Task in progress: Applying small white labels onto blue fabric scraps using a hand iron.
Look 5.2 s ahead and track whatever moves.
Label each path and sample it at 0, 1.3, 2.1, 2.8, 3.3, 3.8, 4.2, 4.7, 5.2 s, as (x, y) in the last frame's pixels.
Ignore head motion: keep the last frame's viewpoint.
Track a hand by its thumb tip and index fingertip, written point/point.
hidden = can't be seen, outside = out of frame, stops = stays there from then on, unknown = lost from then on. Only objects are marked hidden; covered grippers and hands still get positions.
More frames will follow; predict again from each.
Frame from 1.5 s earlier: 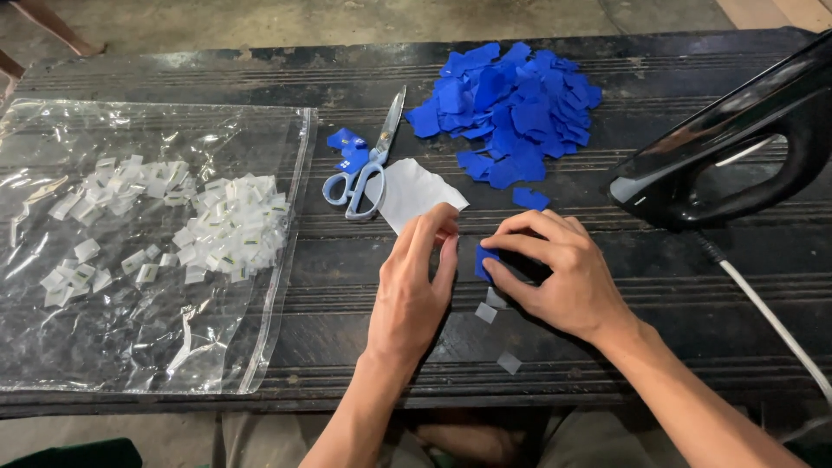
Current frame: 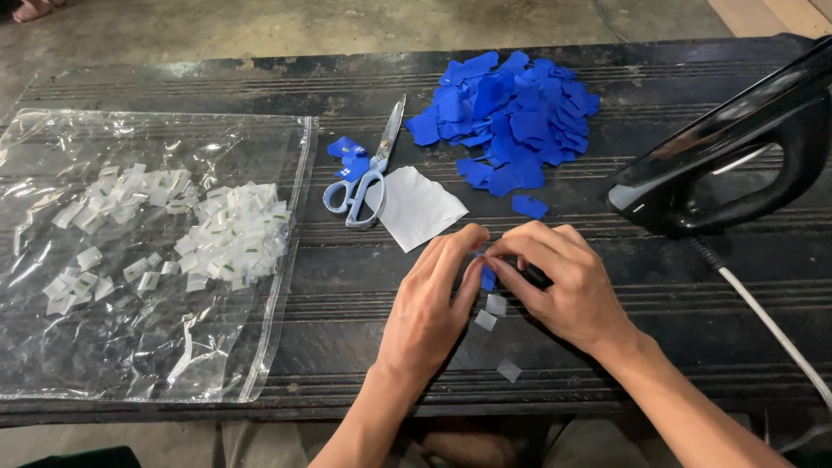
left hand: (480, 260)/(489, 232) (479, 265)/(492, 239) (480, 267)/(487, 238) (464, 251)/(464, 221) (480, 261)/(474, 220) (479, 260)/(474, 221) (484, 262)/(481, 255) (476, 276)/(470, 253) (478, 278)/(474, 261)
right hand: (490, 261)/(488, 254) (485, 264)/(490, 256) (485, 265)/(491, 257) (488, 259)/(496, 244) (489, 263)/(488, 248) (487, 263)/(488, 250) (506, 253)/(509, 238) (492, 271)/(491, 250) (489, 271)/(488, 250)

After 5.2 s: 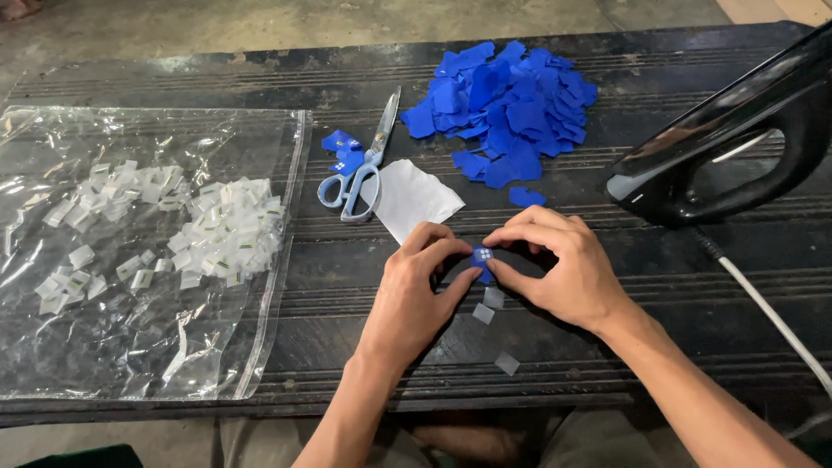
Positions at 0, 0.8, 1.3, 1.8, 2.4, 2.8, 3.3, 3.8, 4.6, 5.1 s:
left hand: (475, 271)/(471, 253) (476, 271)/(472, 259) (476, 272)/(471, 260) (476, 273)/(472, 261) (478, 272)/(477, 258) (475, 274)/(477, 257) (476, 272)/(477, 258) (477, 269)/(476, 257) (470, 264)/(469, 255) (424, 241)/(420, 239)
right hand: (487, 264)/(486, 242) (488, 261)/(488, 245) (490, 263)/(490, 245) (489, 261)/(488, 245) (488, 262)/(489, 245) (489, 261)/(488, 245) (490, 262)/(488, 243) (487, 267)/(487, 237) (487, 269)/(492, 256) (489, 266)/(492, 258)

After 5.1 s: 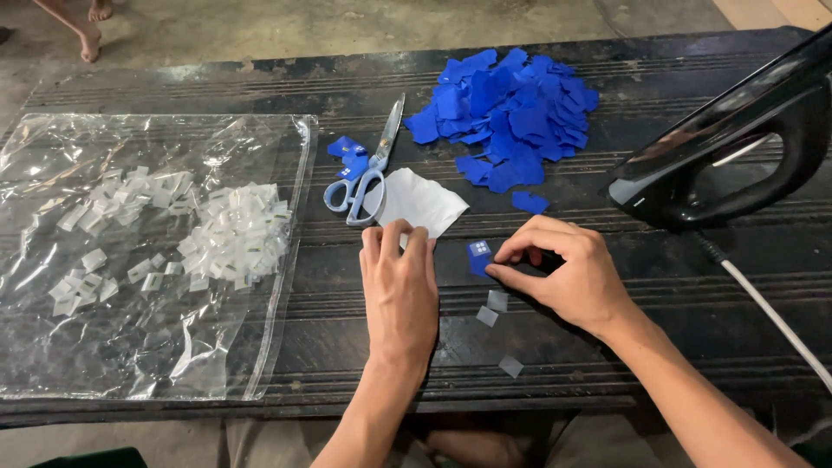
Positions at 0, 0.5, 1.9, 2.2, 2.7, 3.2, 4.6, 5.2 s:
white pressing cloth: (419, 204) (467, 217) (490, 248) stops
black clothes iron: (724, 144) (724, 144) (724, 144) (724, 144) (724, 144) (735, 139) (616, 225) (618, 226)
left hand: (428, 245)/(424, 243) (453, 248)/(459, 251) (484, 270)/(458, 236) (485, 275)/(460, 245) stops
right hand: (492, 269)/(495, 261) (493, 264)/(498, 258) (534, 230)/(534, 229) (590, 214)/(599, 224) (773, 179)/(809, 196) (748, 152)/(785, 170) (575, 168)/(603, 177) (578, 167)/(604, 174)

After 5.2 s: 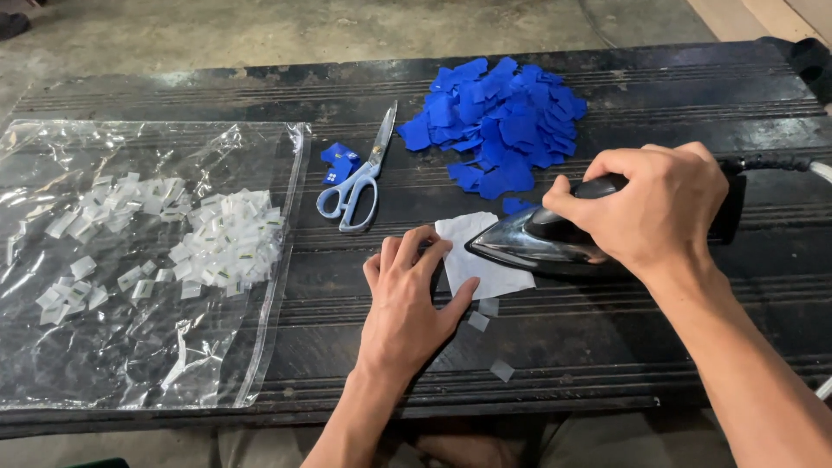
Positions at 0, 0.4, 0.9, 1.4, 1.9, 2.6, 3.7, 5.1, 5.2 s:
white pressing cloth: (482, 256) (482, 257) (482, 257) (482, 258) (482, 257) (483, 256) (484, 256) (475, 233) (475, 234)
black clothes iron: (605, 231) (602, 232) (604, 232) (604, 228) (621, 193) (668, 128) (675, 140) stops
right hand: (565, 175)/(591, 181) (562, 176)/(586, 184) (567, 177)/(592, 186) (568, 173)/(590, 182) (641, 127)/(643, 139) (753, 118)/(708, 153) (551, 204)/(552, 214) (494, 296)/(500, 299) (497, 301)/(499, 310)

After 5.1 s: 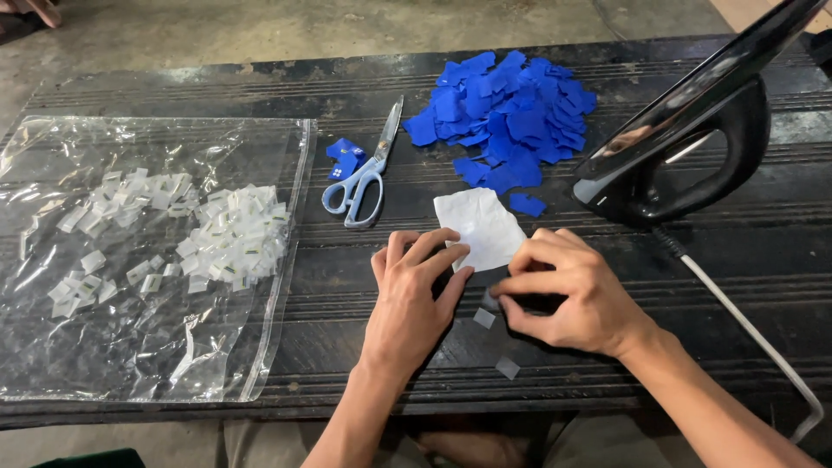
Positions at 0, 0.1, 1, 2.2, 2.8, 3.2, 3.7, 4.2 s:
white pressing cloth: (480, 229) (480, 229) (479, 232) (471, 219) (448, 204) (420, 200) (408, 196) (408, 196)
left hand: (470, 270)/(469, 253) (474, 276)/(469, 253) (483, 271)/(470, 264) (455, 247)/(454, 245) (427, 233)/(431, 229) (410, 246)/(411, 238) (417, 243)/(413, 216) (475, 270)/(471, 243)
right hand: (499, 293)/(505, 296) (502, 297)/(504, 307) (515, 261)/(513, 268) (502, 260)/(483, 260) (499, 267)/(486, 269) (501, 266)/(487, 267) (500, 266)/(487, 269) (486, 262)/(489, 262)

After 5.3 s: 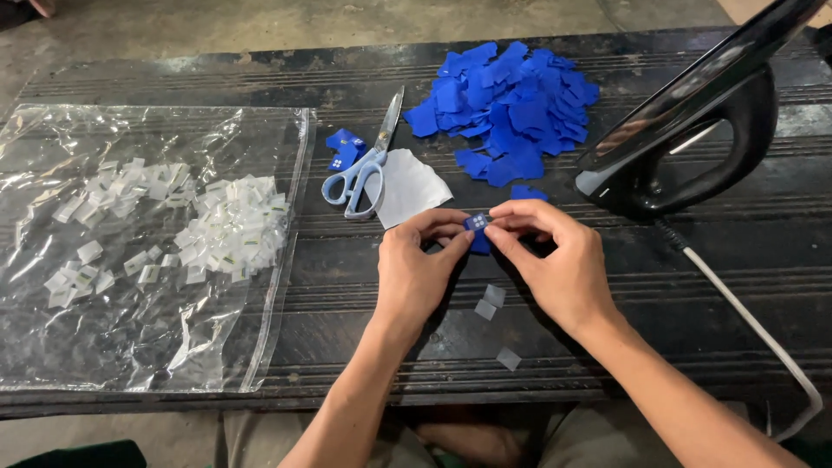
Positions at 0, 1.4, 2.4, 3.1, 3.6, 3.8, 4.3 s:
blue fabric scrap: (478, 234) (479, 233) (480, 232) (470, 226) (437, 196) (377, 165) (351, 154)
small clear transfer label: (477, 222) (479, 220) (501, 216) (493, 298) (486, 299) stops
left hand: (470, 237)/(469, 220) (476, 231)/(477, 220) (466, 231)/(469, 221) (457, 224)/(461, 212) (426, 202)/(428, 192) (366, 171)/(358, 162) (341, 160)/(334, 160)
right hand: (487, 232)/(489, 217) (485, 221)/(484, 220) (511, 209)/(504, 216) (486, 311)/(498, 294) (486, 273)/(489, 268) stops

